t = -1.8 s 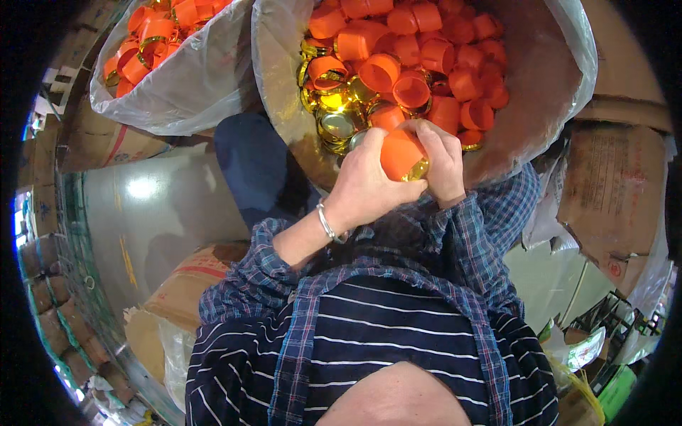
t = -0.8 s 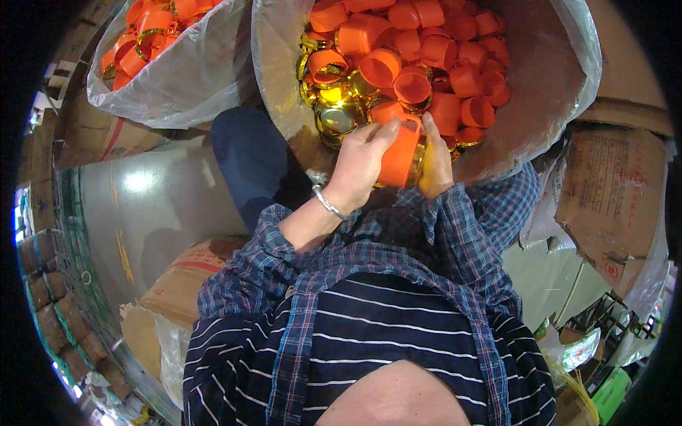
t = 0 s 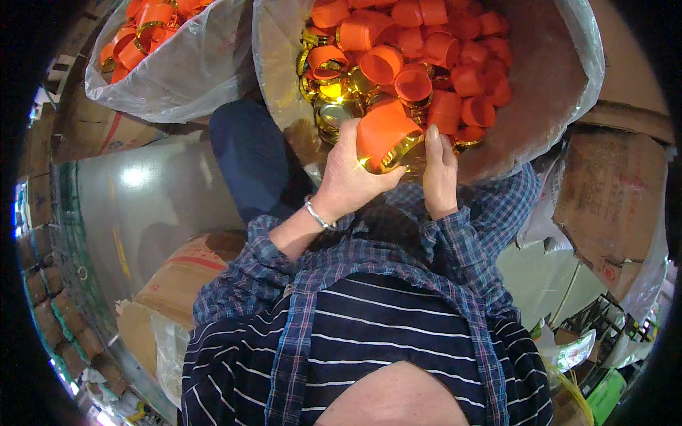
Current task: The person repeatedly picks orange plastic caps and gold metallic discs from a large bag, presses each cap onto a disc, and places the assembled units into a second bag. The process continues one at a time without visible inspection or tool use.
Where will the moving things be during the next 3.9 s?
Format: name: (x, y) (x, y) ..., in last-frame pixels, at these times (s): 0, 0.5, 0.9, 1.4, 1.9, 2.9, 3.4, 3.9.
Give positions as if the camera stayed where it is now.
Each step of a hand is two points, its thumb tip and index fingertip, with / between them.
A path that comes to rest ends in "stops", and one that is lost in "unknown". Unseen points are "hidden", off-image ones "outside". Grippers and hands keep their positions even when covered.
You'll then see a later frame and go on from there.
orange plastic cap: (385, 134) (399, 166) (402, 157) (383, 149) (256, 50) hidden hidden hidden
gold metal disc: (400, 152) (413, 185) (424, 168) (407, 149) (292, 52) hidden hidden hidden
orange plastic cap: (382, 64) (382, 64) (382, 64) (382, 64) (382, 64) (370, 92) (381, 121) (387, 114)
gold metal disc: hidden hidden hidden hidden hidden (397, 64) (408, 126) (418, 114)
left hand: (400, 172)/(374, 121) (419, 196)/(397, 148) (416, 196)/(404, 139) (383, 138)/(388, 131) (243, 54)/(241, 33) (342, 84)/(355, 83) (355, 96)/(377, 91) (372, 105)/(382, 118)
right hand: (437, 127)/(420, 120) (426, 132)/(400, 138) (429, 126)/(405, 123) (394, 150)/(408, 126) (379, 142)/(390, 113) (411, 65)/(417, 64) (385, 138)/(410, 89) (399, 122)/(414, 88)

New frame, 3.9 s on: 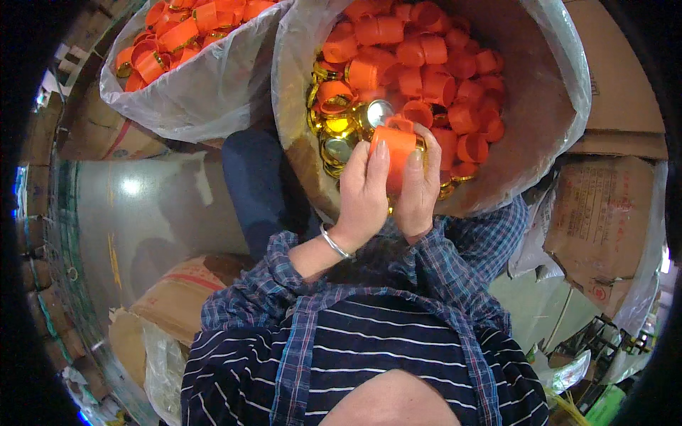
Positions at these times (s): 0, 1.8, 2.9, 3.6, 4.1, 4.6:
orange plastic cap: (417, 114) (417, 114) (380, 169) (383, 171) (381, 197) (395, 193)
gold metal disc: hidden hidden (407, 172) (408, 172) (394, 209) (407, 215)
left hand: (379, 145)/(387, 157) (336, 91)/(333, 72) (358, 142)/(374, 137) (379, 165)/(385, 163) (379, 153)/(397, 160) (403, 232)/(389, 173)
right hand: (402, 161)/(416, 129) (399, 134)/(405, 130) (417, 158)/(419, 139) (407, 173)/(404, 143) (401, 164)/(398, 149) (425, 157)/(402, 158)

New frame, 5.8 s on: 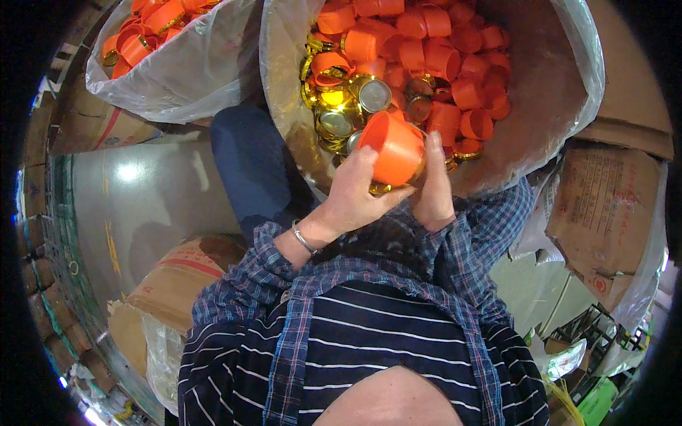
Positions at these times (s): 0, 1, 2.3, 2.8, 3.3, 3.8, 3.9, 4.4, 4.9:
orange plastic cap: (391, 148) (375, 145) hidden hidden hidden hidden hidden hidden hidden
gold metal disc: (410, 174) (398, 158) hidden hidden hidden hidden hidden hidden hidden
orange plastic cap: hidden hidden (394, 94) (413, 145) (397, 140) (391, 146) (394, 161) (404, 160) (404, 174)
gold metal disc: hidden hidden (425, 103) (429, 150) (407, 150) (403, 162) (403, 185) (416, 177) (414, 194)
left hand: (412, 193)/(391, 152) (366, 157)/(371, 145) (378, 65)/(392, 70) (390, 123)/(405, 122) (379, 121)/(394, 122) (411, 182)/(391, 127) (413, 195)/(397, 141) (424, 198)/(396, 138) (420, 207)/(406, 156)
right hand: (434, 133)/(401, 128) (371, 186)/(406, 127) (423, 101)/(433, 99) (446, 148)/(450, 107) (373, 151)/(418, 105) (422, 119)/(402, 119) (418, 133)/(401, 132) (444, 124)/(411, 125) (419, 136)/(403, 143)

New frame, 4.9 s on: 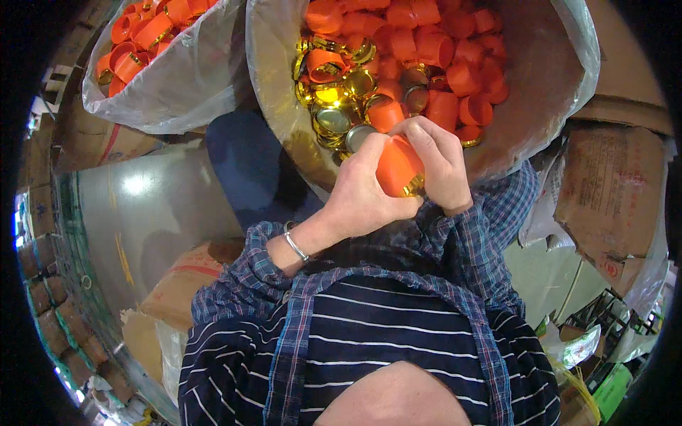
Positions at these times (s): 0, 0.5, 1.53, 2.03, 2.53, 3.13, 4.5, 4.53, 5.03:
orange plastic cap: (399, 166) (396, 133) (370, 135) (374, 134) (149, 20) hidden hidden hidden hidden
gold metal disc: (415, 185) (425, 137) (393, 136) (400, 132) (178, 18) (143, 55) stops
orange plastic cap: hidden hidden hidden hidden hidden (433, 53) (392, 133) (392, 132) (386, 130)
left hand: (418, 199)/(400, 148) (384, 132)/(396, 145) (368, 123)/(378, 125) (352, 115)/(372, 114) (136, 15)/(142, 17) (430, 65)/(435, 57) (409, 148)/(393, 130) (402, 140)/(392, 125) (383, 115)/(385, 110)
right hand: (411, 127)/(396, 135) (422, 122)/(421, 108) (400, 126)/(392, 109) (387, 123)/(399, 103) (390, 122)/(396, 99) (415, 118)/(414, 111) (432, 120)/(400, 103) (426, 121)/(404, 104) (407, 115)/(405, 104)

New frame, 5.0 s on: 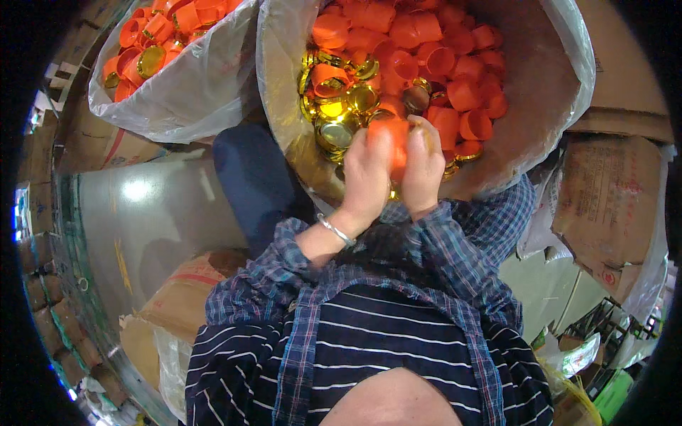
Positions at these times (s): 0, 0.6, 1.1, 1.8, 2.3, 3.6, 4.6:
orange plastic cap: (388, 146) (379, 149) (375, 150) (88, 56) (102, 45) hidden hidden
gold metal disc: (416, 144) (403, 146) (392, 148) (117, 28) hidden hidden hidden
orange plastic cap: hidden hidden hidden hidden (400, 73) (384, 147) (376, 137)
left hand: (387, 133)/(389, 127) (358, 124)/(377, 124) (358, 120)/(379, 122) (116, 24)/(98, 36) (395, 92)/(401, 78) (381, 127)/(394, 127) (371, 130)/(378, 124)
right hand: (410, 132)/(407, 121) (398, 140)/(402, 117) (387, 140)/(397, 116) (393, 125)/(400, 118) (426, 104)/(430, 89) (402, 149)/(412, 114) (397, 126)/(390, 112)

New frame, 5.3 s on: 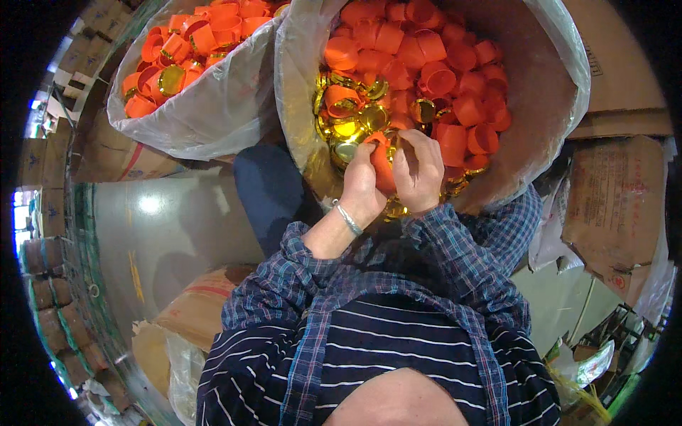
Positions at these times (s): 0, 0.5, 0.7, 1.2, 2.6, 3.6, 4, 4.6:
orange plastic cap: (380, 163) (156, 34) hidden hidden hidden hidden hidden hidden
gold metal disc: (395, 158) (177, 28) hidden hidden hidden hidden hidden hidden
orange plastic cap: hidden hidden hidden (401, 132) (395, 184) (399, 182) (405, 181) (407, 182)
left hand: (369, 142)/(382, 139) (158, 33)/(148, 34) (312, 71)/(307, 57) (398, 164)/(404, 142) (402, 182)/(404, 163) (407, 173)/(413, 172) (391, 151)/(407, 155) (405, 160)/(415, 171)
right hand: (398, 149)/(405, 131) (400, 177)/(402, 174) (407, 165)/(408, 165) (423, 118)/(429, 114) (414, 171)/(414, 148) (418, 171)/(416, 154) (416, 174)/(422, 150) (410, 171)/(417, 151)

